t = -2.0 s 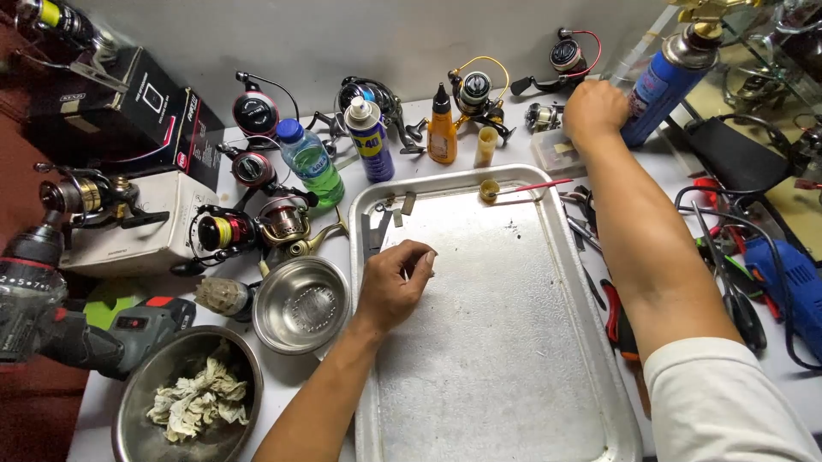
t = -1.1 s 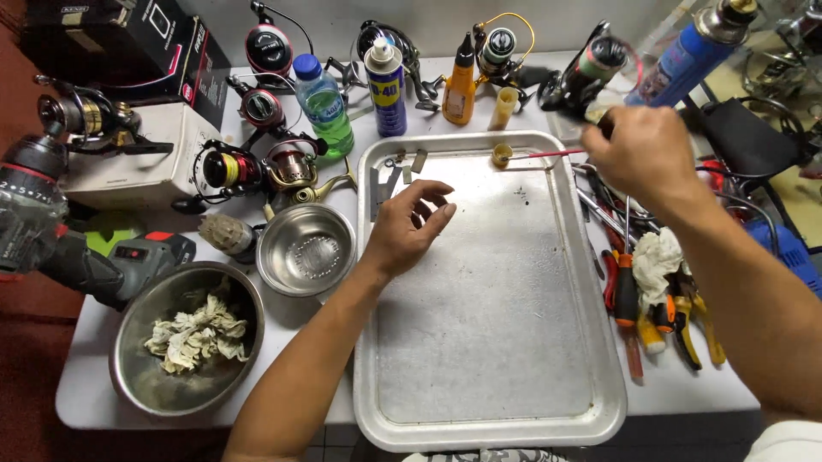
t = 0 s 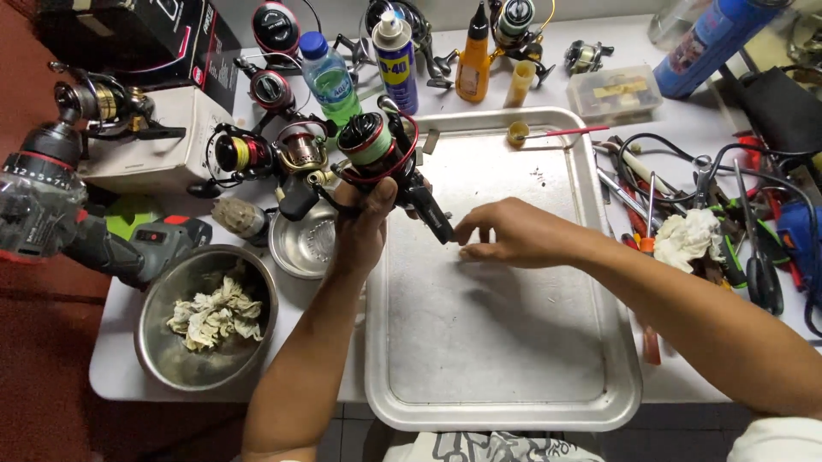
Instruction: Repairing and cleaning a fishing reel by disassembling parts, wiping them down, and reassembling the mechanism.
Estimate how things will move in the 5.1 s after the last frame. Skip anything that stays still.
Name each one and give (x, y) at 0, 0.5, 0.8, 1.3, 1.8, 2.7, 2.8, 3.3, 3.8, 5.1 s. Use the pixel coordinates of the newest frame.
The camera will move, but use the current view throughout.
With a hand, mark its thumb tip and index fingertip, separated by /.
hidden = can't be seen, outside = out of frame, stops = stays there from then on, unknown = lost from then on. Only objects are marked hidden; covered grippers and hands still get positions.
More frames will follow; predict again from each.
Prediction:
black and red spinning reel with green line: (383, 157) (353, 156) (382, 163) (498, 208) (515, 203) (523, 211) (531, 204) (544, 206) (549, 208) (483, 177)
black reel crank handle: (315, 193) (292, 199) (318, 195) (428, 209) (438, 205) (470, 240) (471, 233) (479, 243) (478, 248) (422, 190)
left hand: (392, 182)/(412, 178) (370, 175)/(379, 173) (389, 179)/(392, 167) (479, 208)/(485, 186) (481, 208)/(462, 213) (498, 262)/(480, 217) (493, 257)/(478, 208) (472, 243)/(458, 271) (472, 290)/(471, 280) (455, 191)/(460, 204)
right hand: (465, 249)/(457, 243) (428, 171)/(412, 167) (435, 175)/(418, 169) (466, 225)/(459, 194) (476, 221)/(484, 196) (488, 209)/(492, 205) (493, 200)/(497, 192) (504, 204)/(517, 201) (492, 206)/(512, 208) (564, 210)/(520, 197)

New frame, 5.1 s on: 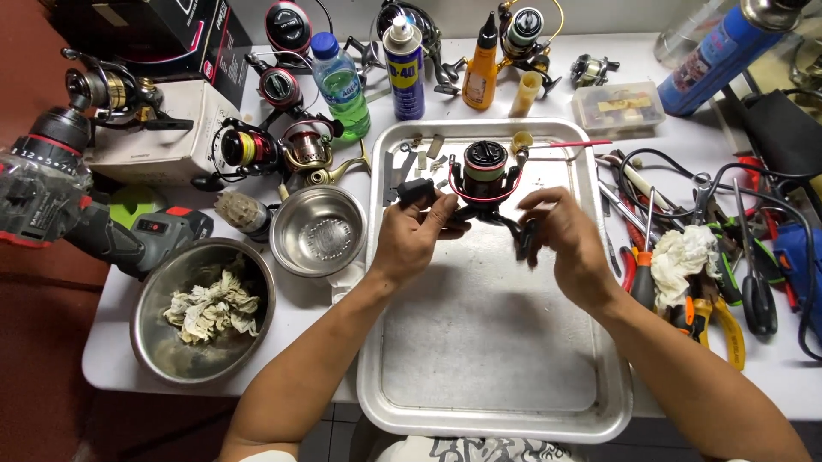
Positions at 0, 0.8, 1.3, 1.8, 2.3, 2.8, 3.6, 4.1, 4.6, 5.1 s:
black and red spinning reel with green line: (485, 184) (538, 170) (515, 193) (510, 194) (520, 187) (512, 195) (513, 197) (520, 185) (511, 193) (520, 192)
black reel crank handle: (424, 194) (491, 237) (488, 251) (463, 226) (467, 237) (485, 248) (459, 215) (479, 246) (468, 230) (469, 245)
left hand: (457, 196)/(462, 209) (480, 277)/(466, 277) (490, 291)/(483, 285) (450, 220)/(446, 227) (448, 257)/(444, 255) (488, 284)/(491, 277) (445, 225)/(441, 213) (466, 291)/(461, 275) (457, 230)/(454, 235) (443, 272)/(444, 266)
right hand: (563, 220)/(521, 205) (608, 202)/(576, 250) (573, 213)/(559, 262) (576, 220)/(568, 272) (587, 211)/(572, 264) (575, 217)/(561, 268) (583, 215)/(568, 267) (590, 210)/(573, 262) (576, 221)/(560, 271) (591, 224)/(568, 274)

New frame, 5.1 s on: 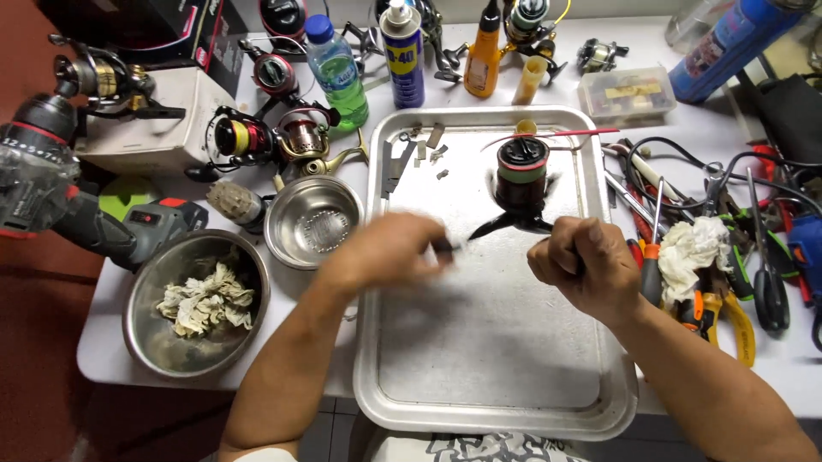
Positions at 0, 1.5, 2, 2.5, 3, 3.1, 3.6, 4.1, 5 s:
black and red spinning reel with green line: (521, 182) (512, 180) (509, 193) (507, 187) (509, 183) (504, 185) (501, 195) (494, 205) (536, 197)
black reel crank handle: (469, 237) (452, 231) (454, 243) (453, 216) (473, 254) (474, 258) (453, 277) (445, 290) (481, 257)
left hand: (441, 265)/(442, 259) (380, 161)/(389, 139) (388, 164)/(400, 154) (402, 164)/(409, 160) (487, 268)/(467, 217) (496, 278)/(482, 224) (484, 240)/(502, 223) (483, 260)/(495, 245) (494, 286)/(511, 266)
right hand: (596, 216)/(571, 268) (600, 200)/(584, 258) (596, 202)/(581, 259) (590, 206)/(574, 263) (582, 211)/(564, 264) (572, 211)/(557, 267) (524, 263)/(478, 241) (502, 248)/(495, 203) (549, 196)/(512, 216)

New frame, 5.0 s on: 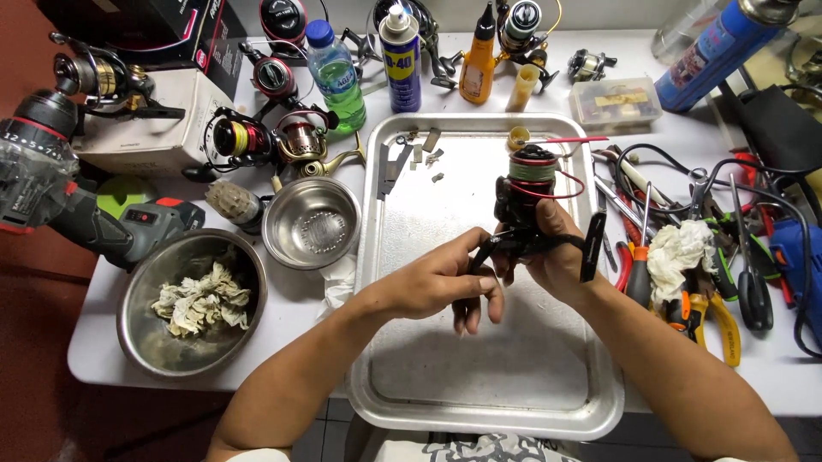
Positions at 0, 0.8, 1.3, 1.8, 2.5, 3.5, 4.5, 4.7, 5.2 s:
black and red spinning reel with green line: (530, 199) (547, 191) (524, 208) (524, 204) (537, 198) (574, 182) (558, 187) (547, 190) (519, 208)
black reel crank handle: (478, 258) (486, 267) (472, 244) (466, 234) (494, 274) (430, 183) (413, 184) (402, 177) (398, 184)
left hand: (491, 285)/(507, 267) (468, 309)/(496, 273) (458, 267)/(475, 264) (451, 227)/(464, 237) (485, 320)/(499, 329) (456, 222)/(460, 205) (440, 243)/(434, 224) (434, 235)/(426, 212) (479, 229)/(472, 199)
right hand: (543, 198)/(508, 218) (551, 189)/(520, 200) (527, 209)/(514, 208) (535, 208)/(517, 210) (553, 190)/(516, 211) (599, 183)/(543, 211) (577, 185)/(531, 211) (570, 179)/(522, 210) (543, 199)/(504, 218)

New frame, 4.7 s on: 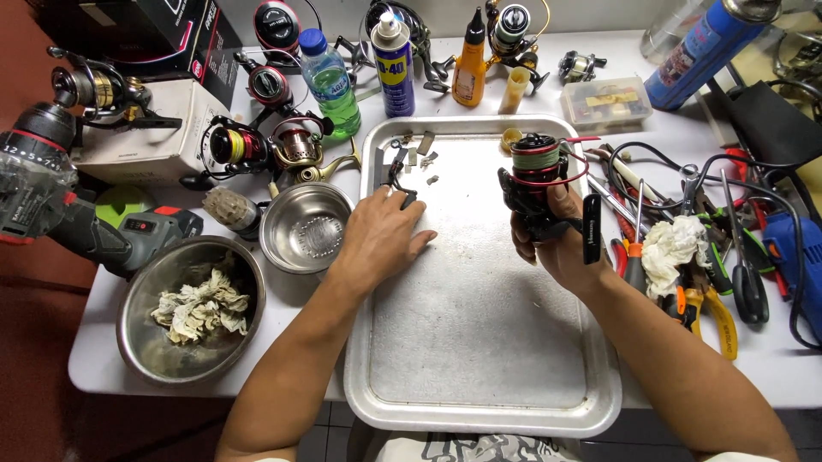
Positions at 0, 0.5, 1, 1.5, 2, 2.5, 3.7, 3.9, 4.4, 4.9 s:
black and red spinning reel with green line: (538, 186) (512, 204) (472, 215) (458, 206) (469, 209) (457, 203) (462, 208) (457, 205) (418, 197) (356, 189)
small round reel side cap: hidden hidden hidden hidden hidden hidden hidden (491, 237) (519, 224) (497, 212)
left hand: (429, 234)/(421, 212) (472, 226)/(465, 197) (451, 208)/(481, 192) (431, 195)/(458, 176) (448, 202)/(471, 190) (435, 196)/(461, 185) (440, 201)/(464, 184) (433, 197)/(457, 180) (390, 179)/(439, 177) (319, 171)/(375, 164)
right hand: (560, 174)/(515, 207) (534, 195)/(497, 215) (482, 258)/(468, 214) (487, 235)/(493, 266) (496, 233)/(500, 262) (481, 238)/(479, 237) (494, 241)/(491, 254) (496, 239)/(487, 251) (531, 216)/(505, 244) (503, 209)/(492, 233)

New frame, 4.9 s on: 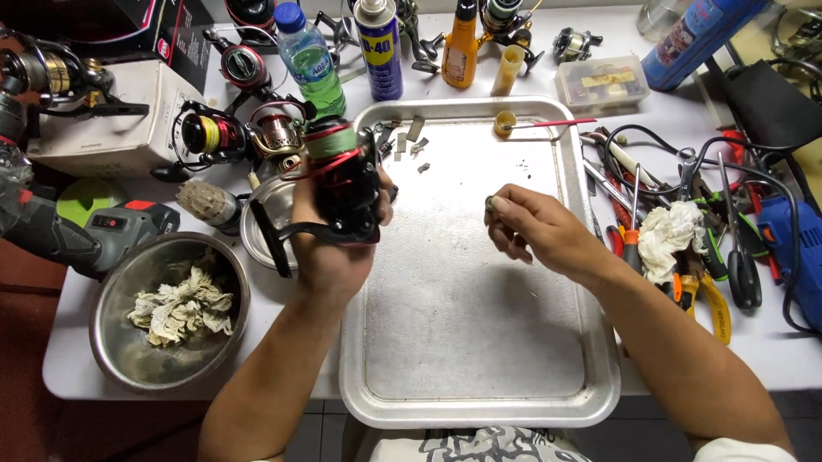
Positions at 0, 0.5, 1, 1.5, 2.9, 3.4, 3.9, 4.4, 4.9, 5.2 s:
black and red spinning reel with green line: (342, 182) (407, 228) (448, 270) (450, 269) (443, 268) (443, 268) (443, 268) (443, 268) (449, 263) (449, 264)
black reel crank handle: (383, 151) (383, 151) (383, 151) (374, 170) (483, 211) (509, 237) stops
small round reel side cap: (492, 203) (460, 139) (447, 133) (433, 127) stops
white tissue: (320, 283) (320, 283) (320, 283) (320, 283) (325, 292) (370, 285) (490, 211) (497, 207) (567, 165) (558, 171)
left hand: (300, 163)/(361, 154) (401, 189)/(416, 211) (456, 254)/(444, 244) (463, 255)/(448, 237) (324, 311)/(327, 287) (353, 302)/(353, 259) (453, 209)/(455, 177) (440, 203)/(452, 185) (446, 299)/(441, 218) (432, 293)/(439, 235)
right hand: (498, 200)/(486, 225) (457, 136)/(471, 143) (396, 142)/(414, 146) (383, 175)/(396, 172) (489, 224)/(510, 212) (510, 248)/(505, 212) (503, 219)/(500, 191) (517, 208)/(528, 215) (590, 182)/(605, 148) (580, 169)/(585, 137)

